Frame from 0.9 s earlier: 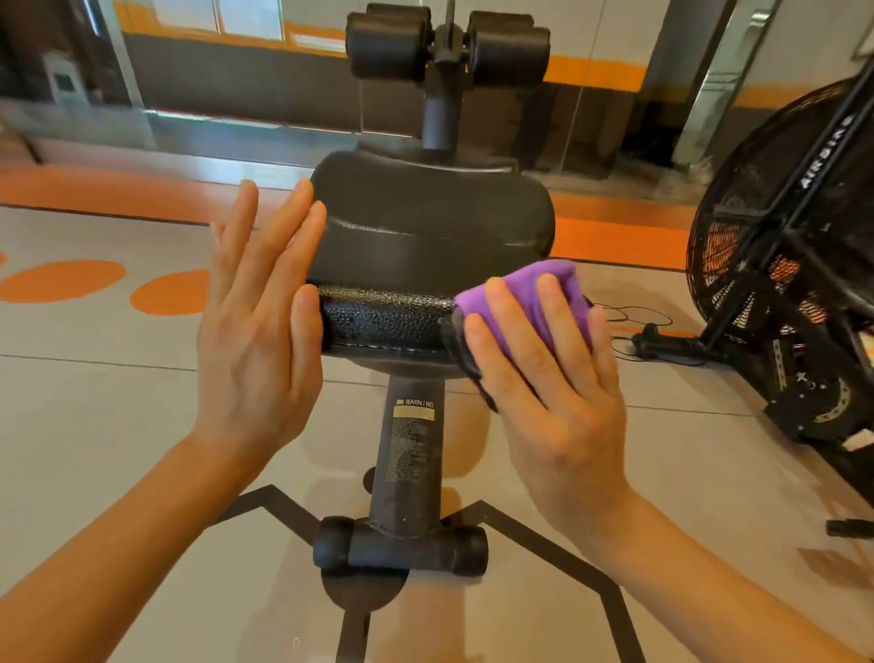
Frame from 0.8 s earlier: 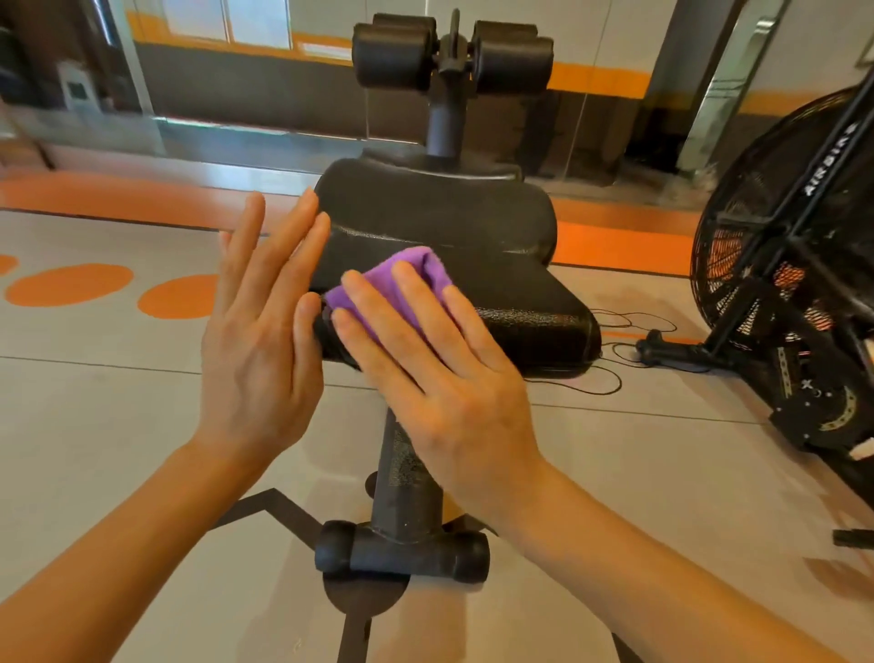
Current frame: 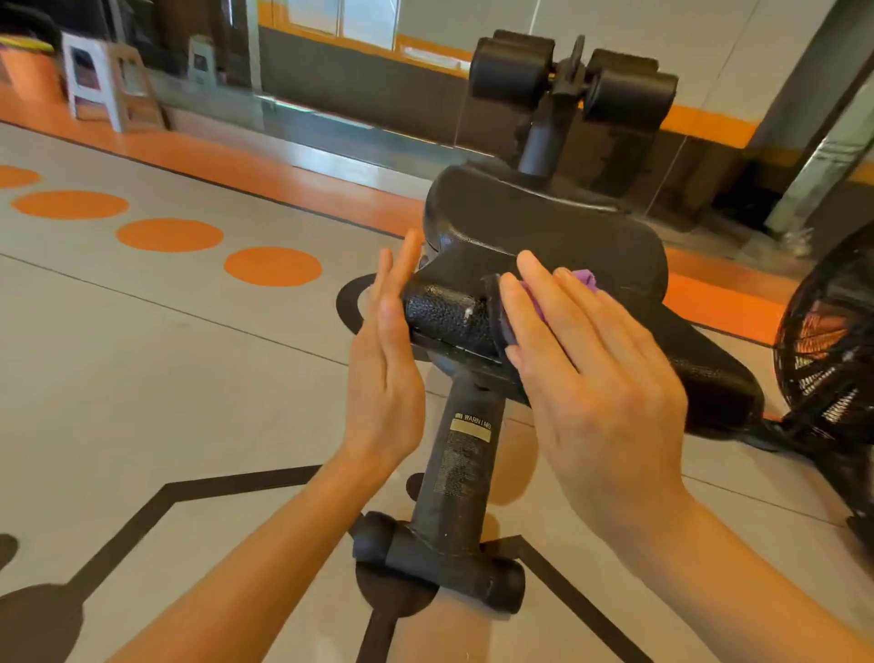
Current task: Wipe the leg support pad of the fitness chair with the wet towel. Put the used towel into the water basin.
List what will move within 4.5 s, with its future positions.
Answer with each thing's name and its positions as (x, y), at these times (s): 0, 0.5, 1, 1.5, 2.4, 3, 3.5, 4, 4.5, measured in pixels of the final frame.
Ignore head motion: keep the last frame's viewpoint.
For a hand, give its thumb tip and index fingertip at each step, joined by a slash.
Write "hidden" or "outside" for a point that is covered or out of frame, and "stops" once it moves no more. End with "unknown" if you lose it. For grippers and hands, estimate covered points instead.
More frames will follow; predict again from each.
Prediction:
purple towel with black trim: (546, 294) (487, 293) (572, 334) (687, 387) (675, 372) (708, 379) outside outside outside
left hand: (397, 296)/(413, 240) (397, 305)/(409, 253) (395, 294)/(405, 241) (410, 301)/(407, 230) (497, 323)/(494, 253) (616, 362)/(614, 273) (794, 521)/(719, 484) outside (501, 660)/outside
right hand: (526, 336)/(528, 272) (511, 359)/(473, 306) (589, 388)/(546, 333) (698, 437)/(663, 382) (686, 415)/(657, 371) (795, 481)/(709, 373) outside outside outside

